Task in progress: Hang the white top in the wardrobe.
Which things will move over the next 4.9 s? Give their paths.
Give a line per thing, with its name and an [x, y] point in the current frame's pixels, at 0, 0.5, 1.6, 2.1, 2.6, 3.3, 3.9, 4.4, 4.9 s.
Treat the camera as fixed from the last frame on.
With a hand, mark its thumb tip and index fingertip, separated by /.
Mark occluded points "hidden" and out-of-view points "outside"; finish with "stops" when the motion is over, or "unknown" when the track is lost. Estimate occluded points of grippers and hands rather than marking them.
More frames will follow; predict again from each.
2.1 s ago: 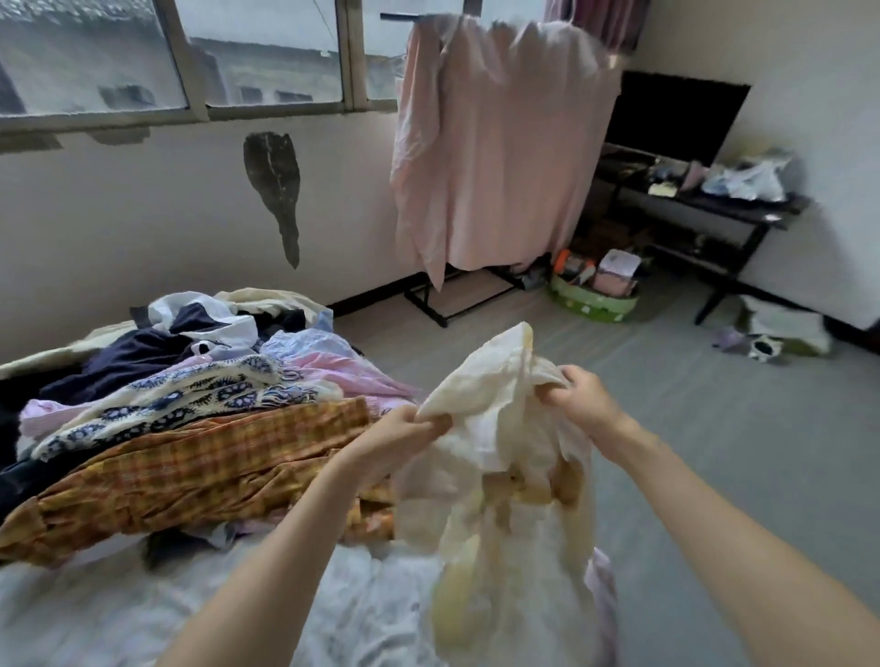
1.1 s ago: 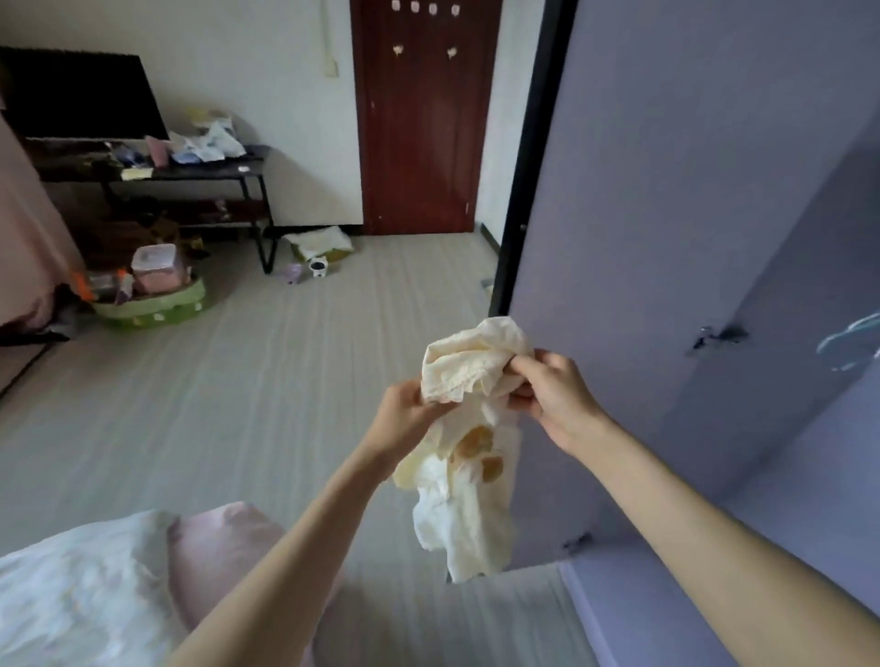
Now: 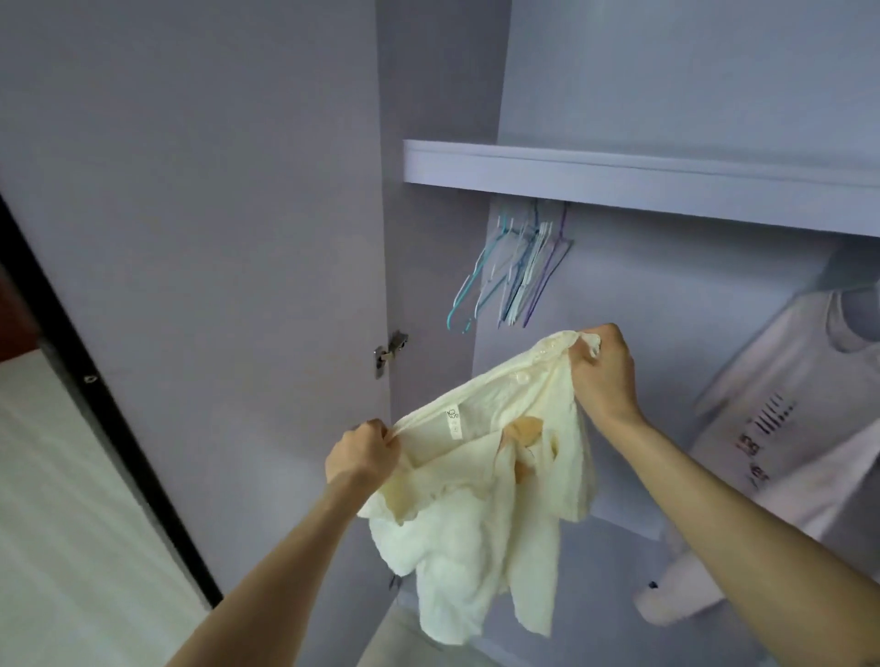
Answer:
white top: [481, 481] [523, 460] [473, 432] [493, 487] [488, 499] [497, 449] [481, 452] [487, 447] [480, 460]
purple hanger: [549, 272] [549, 272] [592, 272] [594, 403] [564, 395] [525, 394] [536, 370] [523, 368] [509, 367]
left hand: [384, 435]/[383, 448] [448, 371]/[462, 371] [444, 345]/[449, 338] [469, 392]/[474, 383] [460, 388]/[464, 384] [461, 349]/[474, 339] [383, 367]/[390, 355] [428, 359]/[440, 357] [451, 377]/[433, 364]
right hand: [583, 340]/[578, 336] [598, 364]/[593, 363] [563, 327]/[559, 324] [581, 400]/[583, 404] [589, 422]/[595, 431] [560, 389]/[568, 391] [564, 341]/[566, 342] [534, 338]/[535, 342] [513, 339]/[518, 347]

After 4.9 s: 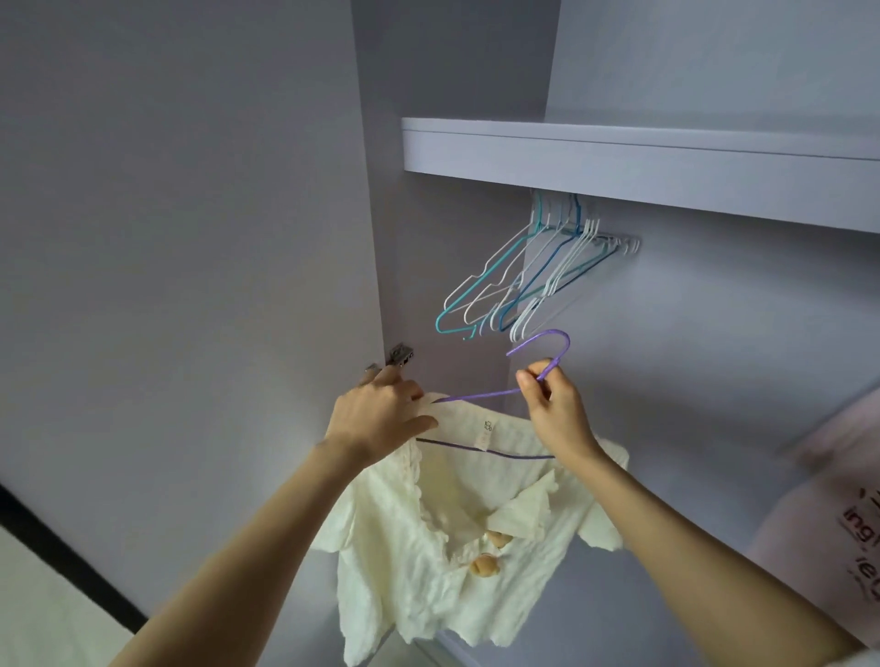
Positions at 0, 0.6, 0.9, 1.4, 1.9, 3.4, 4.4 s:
white top: [461, 529] [507, 514] [522, 509] [530, 499] [635, 542] outside outside
purple hanger: [506, 415] [545, 404] [548, 388] [557, 388] [682, 405] outside outside
left hand: [437, 416]/[419, 396] [444, 389]/[443, 386] [462, 375]/[464, 374] [469, 376]/[472, 376] [553, 397]/[543, 358] [870, 291]/outside [500, 456]/[499, 421]
right hand: [521, 373]/[526, 386] [554, 357]/[563, 373] [564, 346]/[559, 342] [665, 415]/[656, 412] [833, 496]/[815, 475] outside [582, 487]/[565, 487]

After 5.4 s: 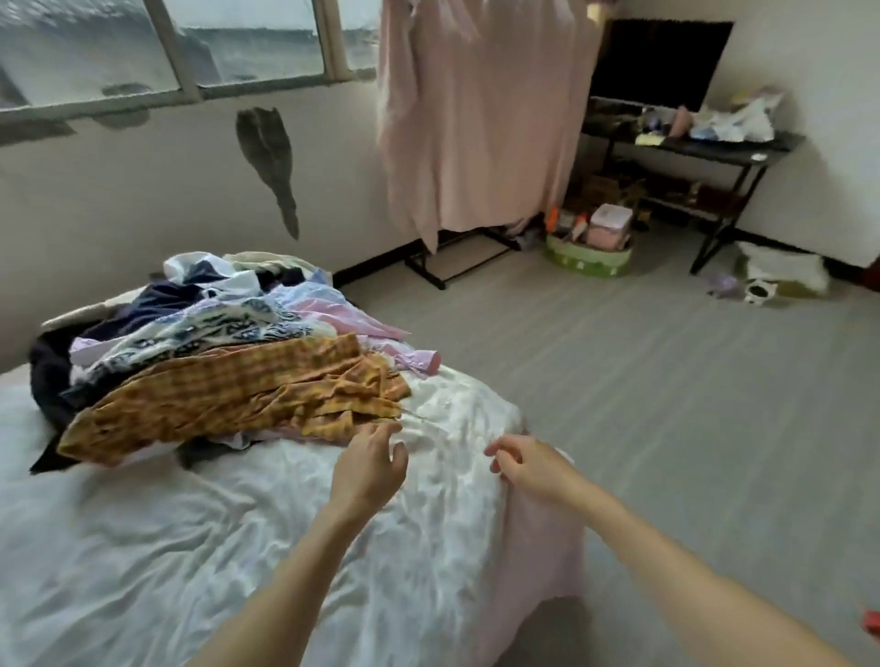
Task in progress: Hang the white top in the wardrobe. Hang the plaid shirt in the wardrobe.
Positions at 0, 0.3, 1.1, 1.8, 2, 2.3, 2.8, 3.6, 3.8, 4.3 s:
orange plaid shirt: [241, 395] [241, 395] [273, 396] [250, 380] [294, 375] [403, 387] [672, 457] outside outside hidden
left hand: [398, 438]/[399, 421] [296, 408]/[300, 397] [227, 379]/[225, 372] [289, 364]/[281, 363] [319, 374]/[322, 373] [409, 298]/[421, 301] [811, 382]/[783, 358] outside unknown
right hand: [500, 452]/[483, 455] [385, 390]/[375, 393] [313, 360]/[306, 357] [299, 331]/[288, 330] [372, 293]/[364, 288] [438, 329]/[443, 317] outside unknown

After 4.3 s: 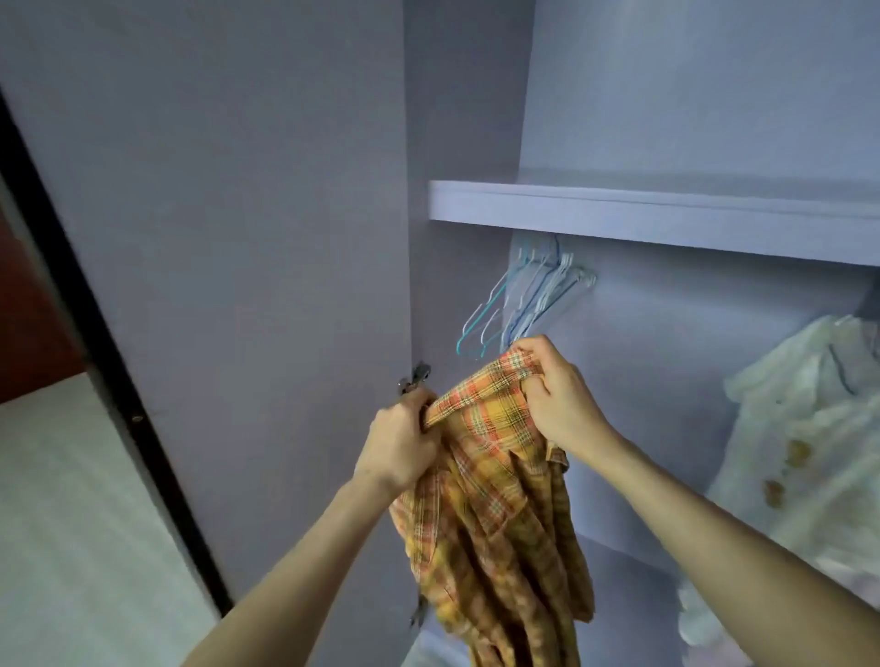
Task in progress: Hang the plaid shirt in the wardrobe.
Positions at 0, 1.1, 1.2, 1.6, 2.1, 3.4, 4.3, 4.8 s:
orange plaid shirt: [495, 509] [488, 415] [490, 415] [505, 434] [520, 498] [488, 516] [497, 521] [504, 518]
white hanger: hidden [557, 297] [562, 298] [597, 299] [651, 385] [593, 483] [558, 438] [537, 403]
left hand: [430, 420]/[444, 408] [447, 328]/[445, 328] [446, 331]/[444, 333] [464, 352]/[468, 368] [506, 423]/[510, 413] [457, 407]/[455, 392] [508, 424]/[501, 406] [477, 395]/[482, 411]
right hand: [528, 371]/[507, 350] [533, 321]/[528, 329] [541, 327]/[535, 333] [575, 334]/[572, 339] [609, 468]/[610, 474] [596, 449]/[603, 472] [560, 403]/[556, 424] [569, 390]/[564, 376]

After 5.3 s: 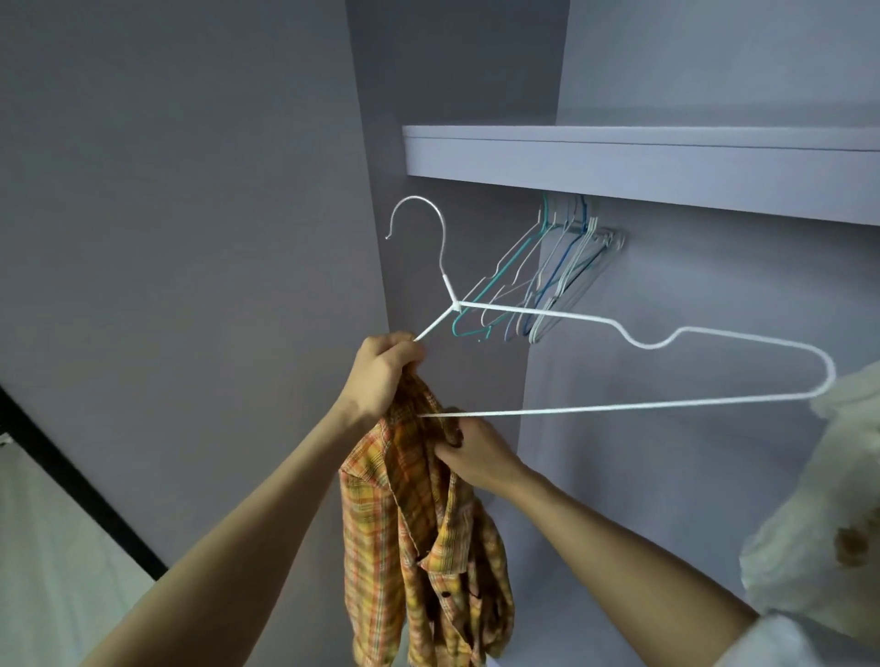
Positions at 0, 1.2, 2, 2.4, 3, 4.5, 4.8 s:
orange plaid shirt: [419, 529] [459, 505] [469, 517] [458, 502] [456, 479] [488, 474] [517, 486]
white hanger: [474, 351] [453, 408] [484, 456] [471, 378] [471, 383] [497, 354] [519, 370]
left hand: [423, 350]/[411, 369] [382, 366]/[375, 353] [448, 414]/[447, 424] [429, 357]/[429, 365] [423, 370]/[427, 343] [416, 328]/[414, 318] [468, 348]/[450, 345]
right hand: [428, 438]/[424, 431] [597, 381]/[583, 369] [585, 397]/[591, 390] [532, 421]/[543, 418] [539, 363]/[539, 352] [575, 364]/[570, 355] [591, 373]/[585, 365]

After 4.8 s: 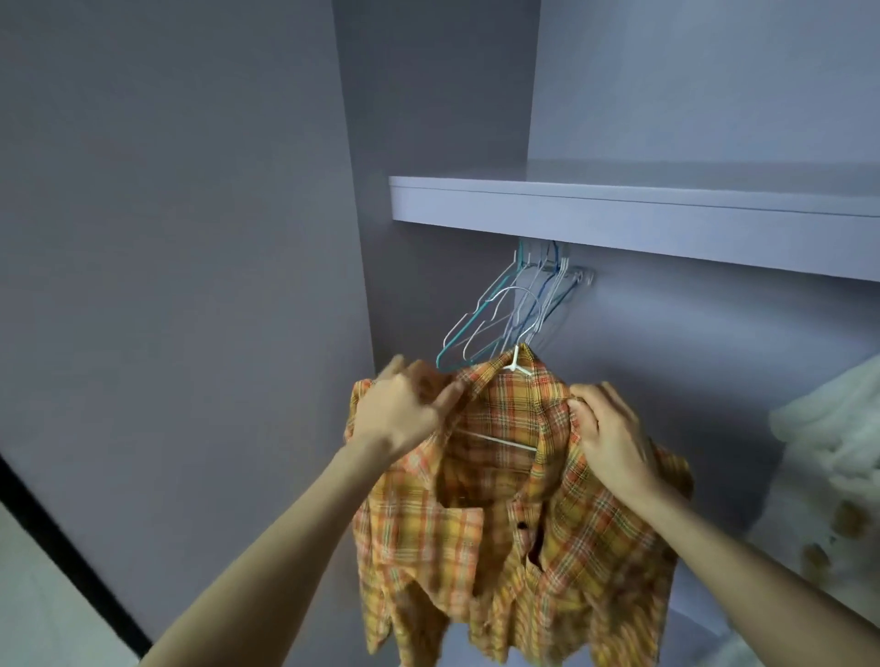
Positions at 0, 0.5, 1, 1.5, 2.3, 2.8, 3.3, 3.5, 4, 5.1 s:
orange plaid shirt: [509, 516] [505, 529] [476, 521] [471, 511] [474, 524] [483, 539] [500, 535] [509, 529] [520, 516] [686, 580]
white hanger: [506, 402] [493, 418] [450, 399] [435, 381] [433, 402] [474, 409] [489, 430] [503, 411] [530, 397] [741, 418]
left hand: [458, 382]/[440, 378] [493, 350]/[498, 359] [442, 327]/[452, 337] [416, 315]/[428, 323] [417, 343]/[421, 352] [469, 379]/[453, 348] [384, 360]/[385, 340] [395, 371]/[396, 351] [469, 396]/[465, 365] [625, 362]/[629, 325]
right hand: [573, 403]/[568, 395] [558, 410]/[554, 406] [619, 449]/[620, 439] [599, 462]/[617, 443] [647, 409]/[641, 414] [525, 396]/[523, 389] [546, 417]/[537, 406] [564, 402]/[558, 390] [584, 388]/[580, 376] [877, 537]/[855, 554]

